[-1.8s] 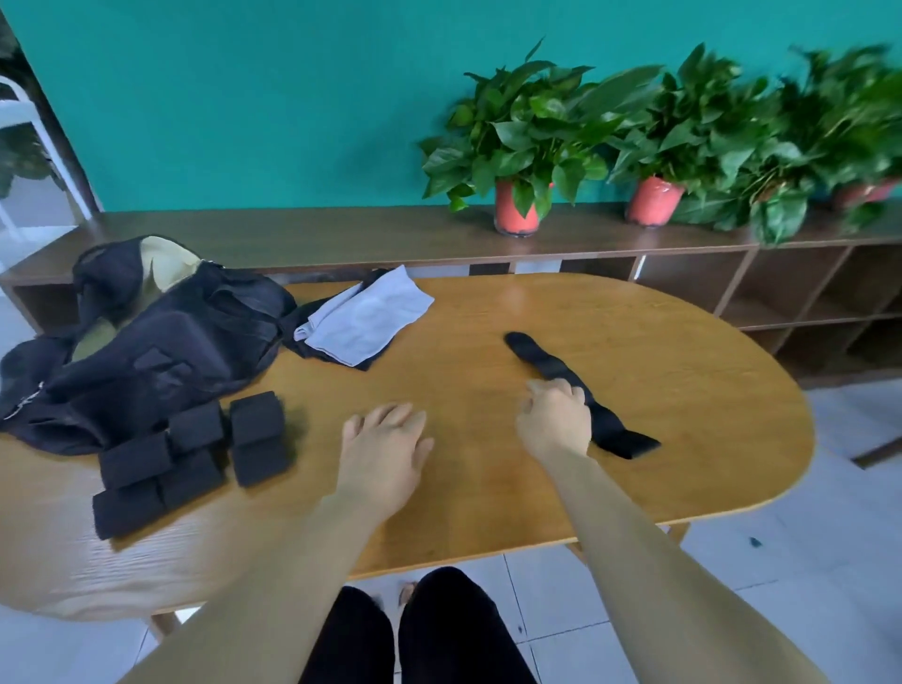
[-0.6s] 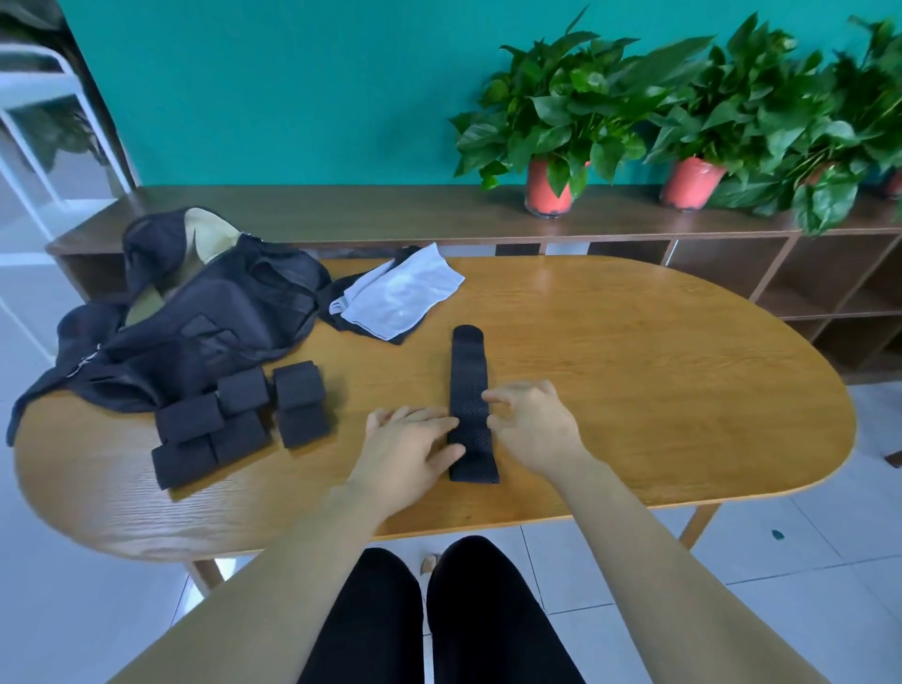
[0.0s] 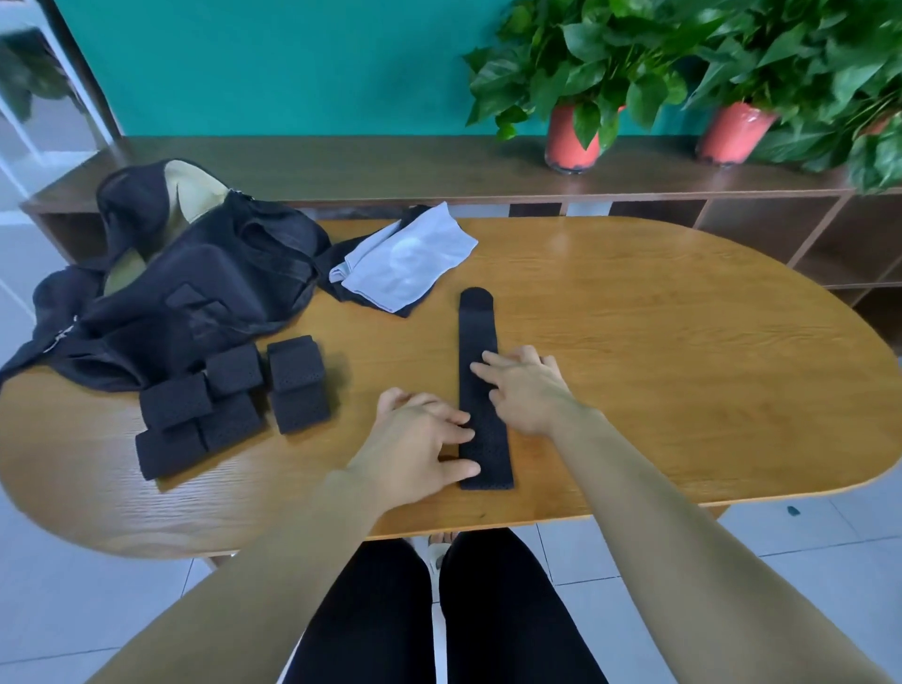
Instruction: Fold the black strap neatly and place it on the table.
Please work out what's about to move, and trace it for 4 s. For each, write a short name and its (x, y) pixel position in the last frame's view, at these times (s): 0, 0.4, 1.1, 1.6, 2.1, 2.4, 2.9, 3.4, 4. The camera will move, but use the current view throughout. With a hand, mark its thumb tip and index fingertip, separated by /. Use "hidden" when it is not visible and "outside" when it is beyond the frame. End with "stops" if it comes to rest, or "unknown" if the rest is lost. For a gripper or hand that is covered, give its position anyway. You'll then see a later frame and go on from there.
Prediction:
left hand: (481, 459)/(479, 424) (478, 454)/(478, 424) (465, 432)/(460, 399) (469, 417)/(463, 394) (486, 443)/(477, 405) (467, 458)/(466, 430) (442, 435)/(433, 452) (447, 418)/(435, 450) (463, 444)/(474, 404)
right hand: (493, 384)/(472, 360) (508, 352)/(486, 326) (502, 441)/(498, 408) (501, 424)/(507, 405) (502, 429)/(503, 394) (496, 487)/(485, 443) (491, 428)/(492, 450) (494, 414)/(495, 433) (489, 426)/(492, 400)

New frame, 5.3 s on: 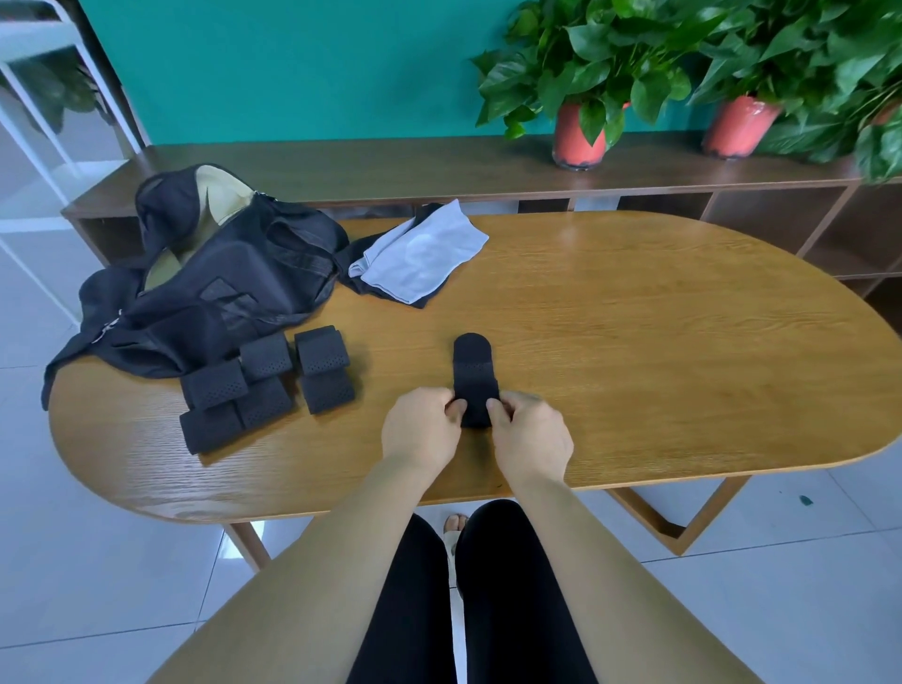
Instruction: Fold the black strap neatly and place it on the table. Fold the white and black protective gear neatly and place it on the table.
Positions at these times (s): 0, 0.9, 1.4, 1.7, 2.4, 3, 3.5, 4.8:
black strap: (475, 382) (472, 404) (471, 399) (470, 400) (426, 359) (286, 334) stops
left hand: (459, 398)/(447, 426) (478, 441)/(479, 409) (445, 396)/(450, 410) (444, 393)/(444, 418) (401, 380)/(402, 400) (251, 342)/(263, 341) (247, 335)/(254, 348) (397, 302)/(405, 294)
right hand: (501, 398)/(503, 422) (514, 453)/(490, 410) (494, 394)/(489, 408) (493, 393)/(493, 400) (447, 366)/(448, 340) (303, 324)/(304, 324) (318, 318)/(321, 318) (427, 299)/(429, 291)

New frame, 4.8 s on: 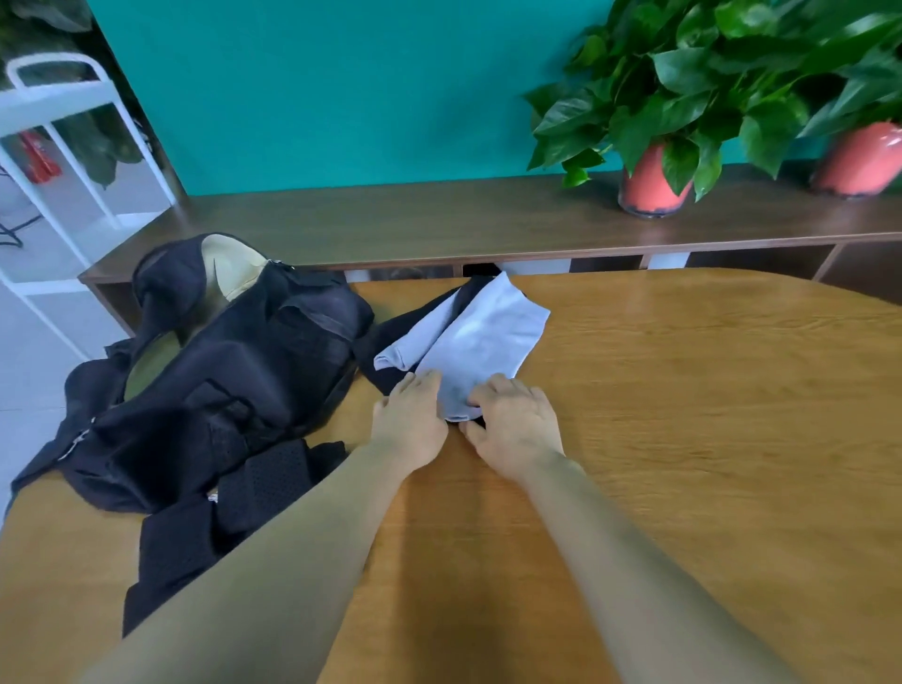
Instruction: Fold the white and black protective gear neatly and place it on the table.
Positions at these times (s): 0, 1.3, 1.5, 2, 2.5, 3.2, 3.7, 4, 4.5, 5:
white protective sleeve: (482, 346) (570, 412) (583, 405) (581, 469) (574, 618) (599, 626) (600, 623) (588, 609) (584, 590) (584, 590)
left hand: (425, 406)/(435, 394) (500, 454)/(520, 438) (489, 422)/(521, 422) (494, 442)/(531, 436) (486, 564)/(492, 500) outside/(548, 566) (566, 640)/(537, 625) (577, 553)/(573, 489) (572, 545)/(539, 464) (563, 668)/(537, 547)
right hand: (464, 407)/(467, 391) (592, 446)/(573, 431) (605, 439)/(586, 428) (694, 475)/(659, 462) (715, 552)/(679, 530) (569, 585)/(606, 506) (581, 561)/(584, 474) (586, 534)/(609, 471) (573, 518)/(593, 452) (571, 641)/(600, 554)

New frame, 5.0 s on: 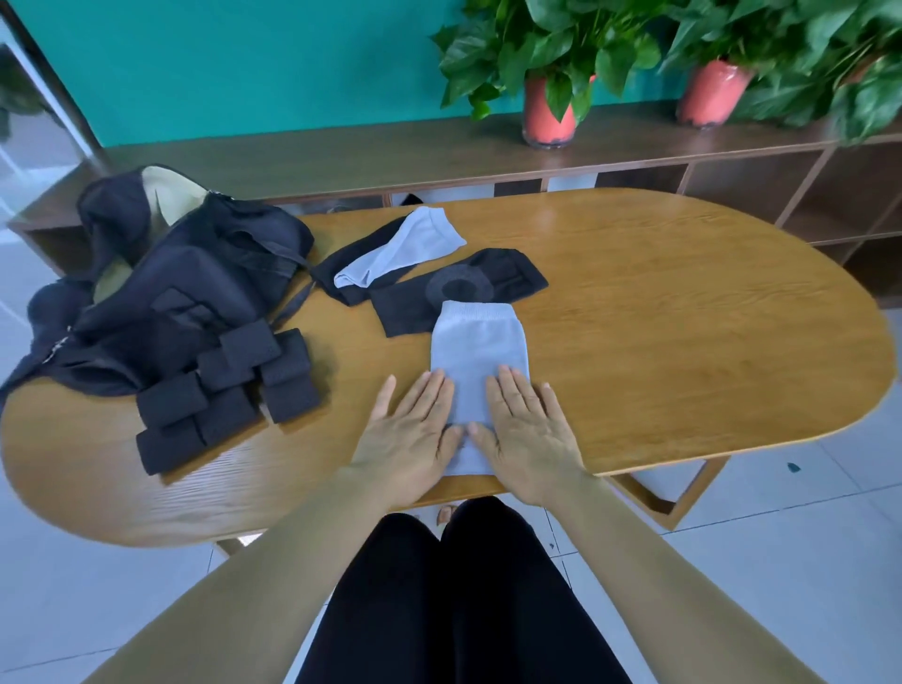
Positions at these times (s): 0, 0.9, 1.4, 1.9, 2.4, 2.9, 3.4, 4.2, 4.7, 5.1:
white protective sleeve: (478, 384) (482, 409) (483, 384) (483, 382) (480, 381) (500, 391) (495, 396) (462, 410) (465, 424) (462, 405)
left hand: (463, 421)/(450, 369) (474, 495)/(463, 465) (453, 389)/(438, 419) (456, 396)/(448, 392) (466, 439)/(487, 394) (452, 415)/(449, 400) (462, 396)/(463, 392) (410, 395)/(445, 376) (464, 511)/(452, 461) (430, 408)/(403, 441)
right hand: (472, 417)/(494, 369) (528, 477)/(529, 473) (526, 393)/(540, 419) (516, 391)/(531, 393) (499, 444)/(501, 415) (484, 457)/(472, 462) (546, 397)/(514, 380) (521, 429)/(492, 427) (528, 497)/(506, 449) (511, 416)/(517, 437)

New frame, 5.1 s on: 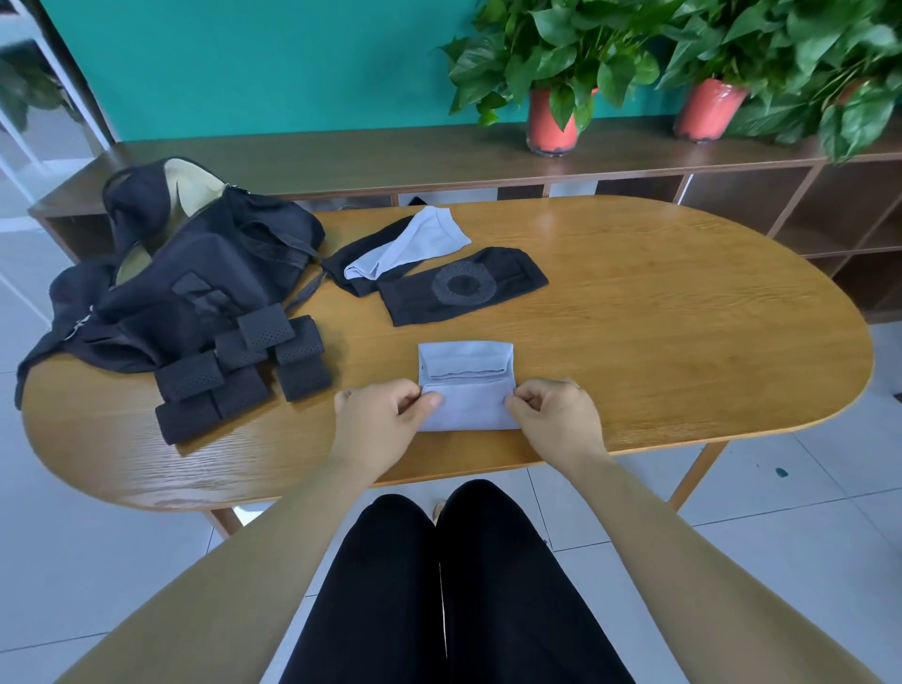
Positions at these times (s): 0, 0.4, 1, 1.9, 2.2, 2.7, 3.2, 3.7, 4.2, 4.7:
white protective sleeve: (467, 386) (467, 384) (467, 376) (466, 400) (469, 383) (463, 385) (465, 378) (493, 360) (579, 298) (591, 293)
left hand: (437, 389)/(410, 419) (437, 379)/(415, 401) (475, 428)/(461, 370) (434, 423)/(427, 435) (442, 373)/(406, 382) (422, 356)/(403, 345) (460, 396)/(460, 354) (459, 380)/(463, 337) (464, 327)/(462, 292) (438, 283)/(439, 255)
right hand: (512, 399)/(517, 418) (516, 394)/(520, 407) (462, 412)/(482, 375) (520, 407)/(537, 430) (512, 358)/(534, 385) (504, 359)/(520, 367) (472, 392)/(469, 366) (520, 381)/(517, 353) (584, 319)/(604, 306) (523, 292)/(544, 266)

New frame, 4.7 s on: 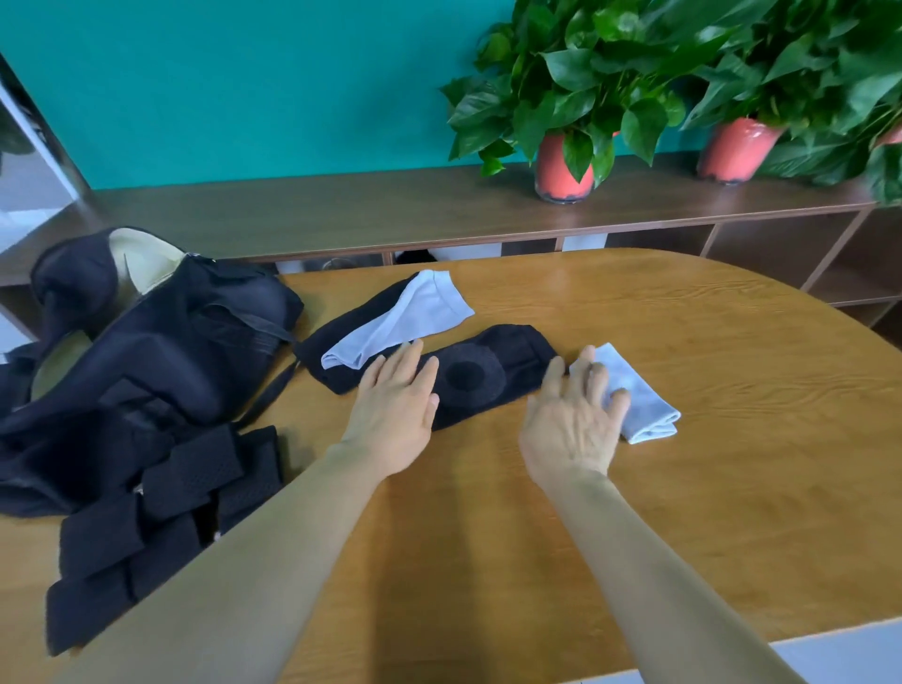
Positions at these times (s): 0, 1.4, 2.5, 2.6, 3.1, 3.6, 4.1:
white protective sleeve: (403, 319) (388, 480) (418, 575) (418, 576) (425, 592) stops
left hand: (433, 386)/(434, 346) (418, 525)/(423, 515) (412, 546)/(404, 479) (406, 515)/(390, 451) (443, 574)/(388, 458) (427, 544)/(374, 451) (424, 626)/(409, 526)
right hand: (540, 395)/(565, 359) (494, 469)/(491, 435) (466, 479)/(461, 425) (442, 504)/(439, 444) (409, 512)/(427, 440) (452, 489)/(464, 422) (428, 648)/(439, 535)

